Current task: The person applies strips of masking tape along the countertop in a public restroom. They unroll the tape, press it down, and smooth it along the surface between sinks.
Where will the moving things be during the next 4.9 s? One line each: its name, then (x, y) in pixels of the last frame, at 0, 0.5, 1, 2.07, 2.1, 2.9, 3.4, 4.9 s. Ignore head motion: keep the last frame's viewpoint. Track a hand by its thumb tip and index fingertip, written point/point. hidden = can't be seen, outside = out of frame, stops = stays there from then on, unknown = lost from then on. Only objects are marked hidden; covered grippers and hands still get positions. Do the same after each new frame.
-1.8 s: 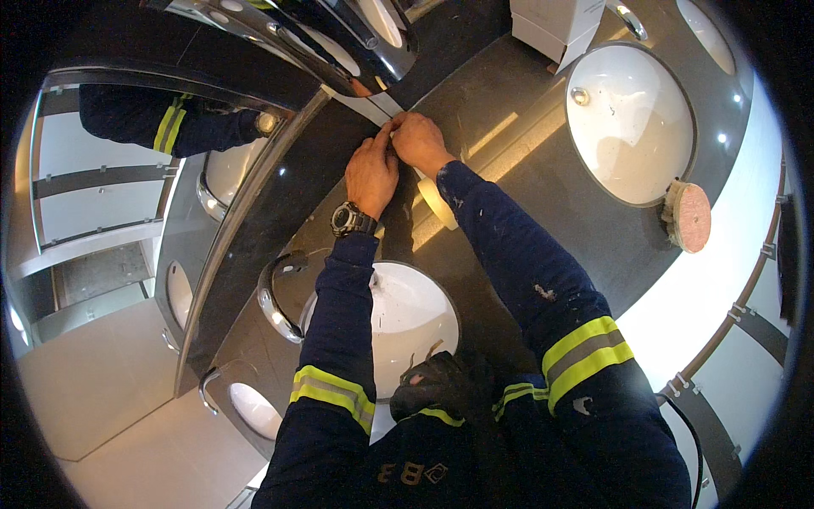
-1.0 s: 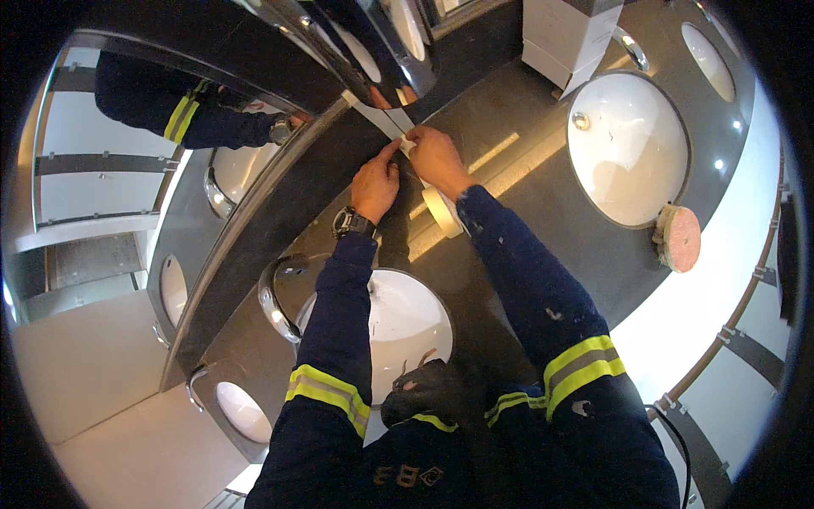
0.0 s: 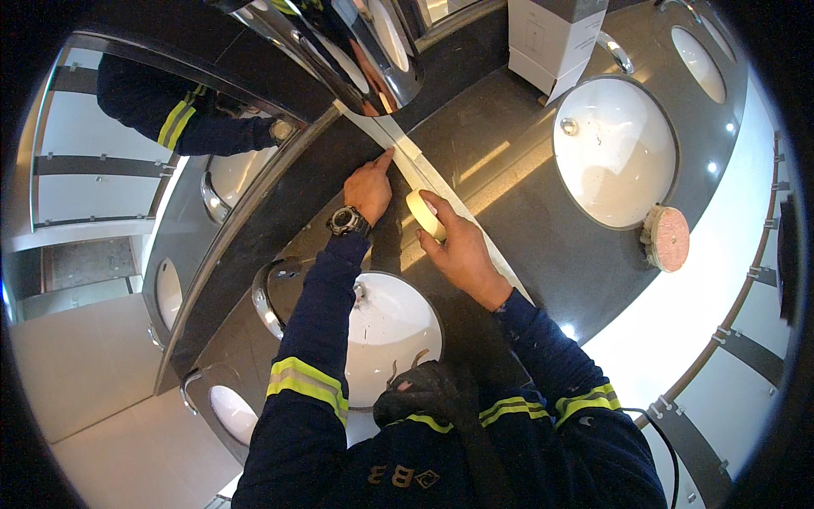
roll of masking tape: (426, 216) (421, 214) (434, 231) (407, 251) (407, 251) (419, 252) (420, 247) (418, 237)
left hand: (379, 178)/(387, 150) (377, 175)/(386, 149) (381, 168)/(381, 148) (386, 174)/(382, 169) (386, 173)/(383, 168) (403, 243)/(400, 229) (415, 235)/(407, 220) (357, 178)/(370, 134)
right hand: (420, 236)/(426, 192) (419, 234)/(423, 191) (428, 249)/(435, 209) (396, 162)/(406, 154) (397, 160)/(406, 152) (401, 162)/(396, 154) (405, 155)/(398, 151) (399, 156)/(392, 146)

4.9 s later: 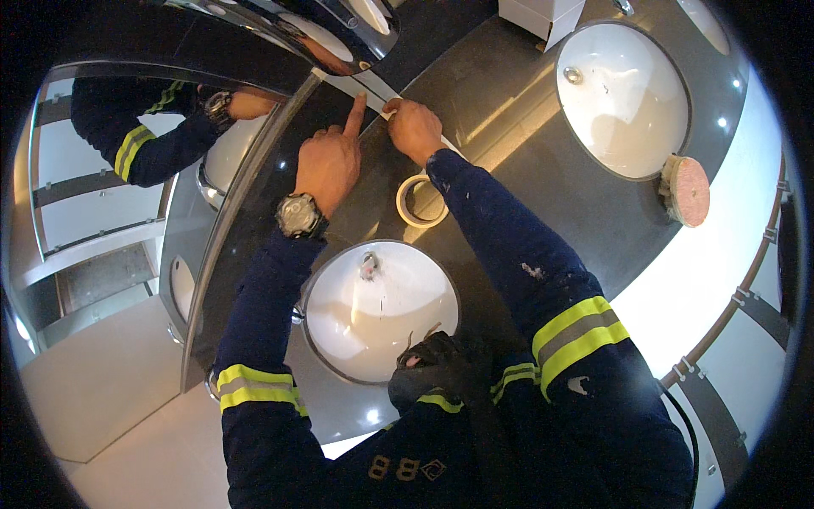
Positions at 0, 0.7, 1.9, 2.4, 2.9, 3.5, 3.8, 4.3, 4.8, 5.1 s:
left hand: (351, 146)/(358, 100) (350, 143)/(364, 92) (362, 151)/(375, 105) (367, 146)/(379, 107) (369, 146)/(380, 108) (373, 147)/(380, 111) (375, 150)/(382, 111) (368, 150)/(381, 108) stops
right hand: (395, 119)/(387, 109) (392, 118)/(386, 108) (394, 110)/(386, 108) (396, 110)/(389, 107) (400, 121)/(411, 106) (397, 119)/(405, 105) (405, 120)/(405, 105) (409, 128)/(417, 115) (394, 114)/(406, 113) (397, 113)/(404, 113)

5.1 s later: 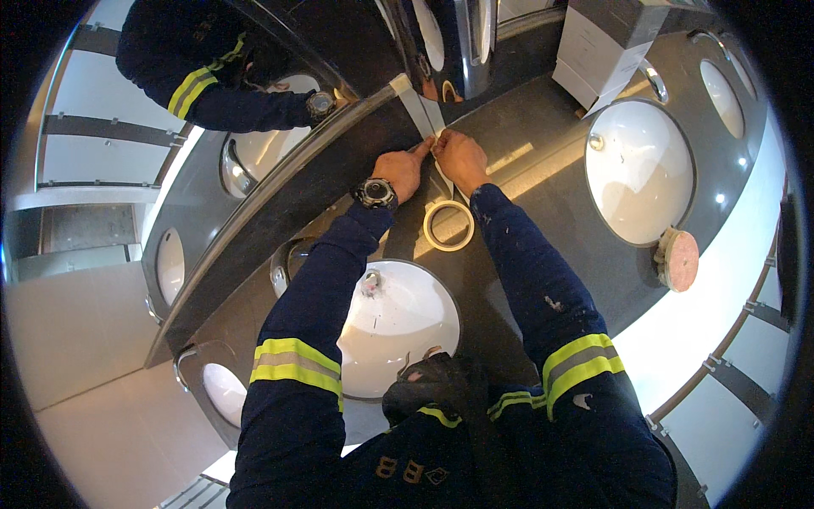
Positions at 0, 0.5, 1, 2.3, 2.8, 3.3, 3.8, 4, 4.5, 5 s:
roll of masking tape: (449, 225) (449, 225) (449, 225) (449, 225) (449, 225) (518, 306) outside outside hidden hidden
left hand: (407, 168)/(428, 134) (405, 169)/(429, 132) (406, 168)/(423, 140) (447, 179)/(440, 149) (442, 179)/(437, 151) (464, 241)/(471, 215) (595, 506)/(620, 481) outside/(641, 500) outside/(679, 501) unknown
right hand: (436, 142)/(441, 144) (436, 143)/(445, 143) (431, 147)/(430, 143) (541, 172)/(542, 168) (550, 197)/(550, 185) (523, 322)/(533, 300) (605, 502)/(610, 493) outside outside/(668, 507) unknown

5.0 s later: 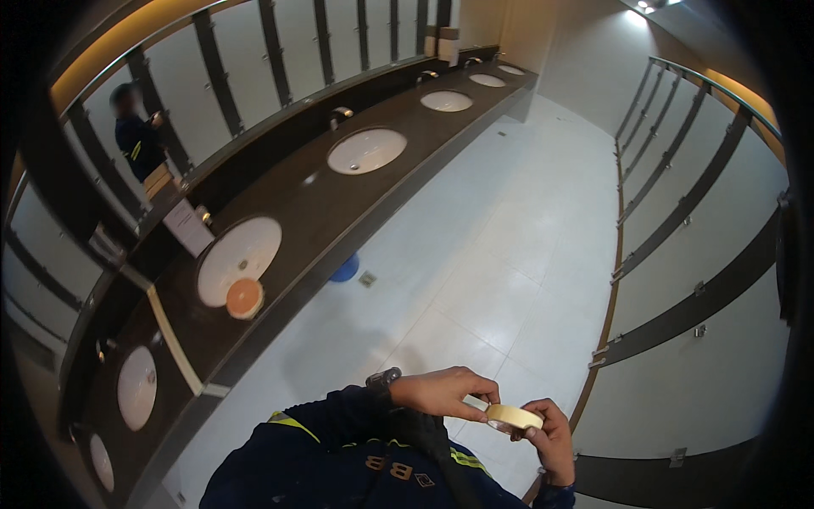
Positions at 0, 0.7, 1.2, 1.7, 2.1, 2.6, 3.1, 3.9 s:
roll of masking tape: (514, 419) (582, 257) (590, 172) (572, 134) (570, 121) (555, 90) (531, 76) (544, 74)
left hand: (485, 422)/(494, 409) (581, 250)/(582, 248) (580, 163)/(577, 162) (571, 129)/(568, 128) (566, 116)/(564, 116) (553, 91)/(551, 90) (531, 77)/(528, 76) (519, 79)/(517, 80)
right hand: (523, 431)/(525, 411) (579, 267)/(572, 262) (588, 178)/(588, 180) (569, 139)/(566, 139) (566, 123)/(566, 126) (554, 94)/(555, 95) (531, 77)/(532, 80) (543, 76)/(543, 76)

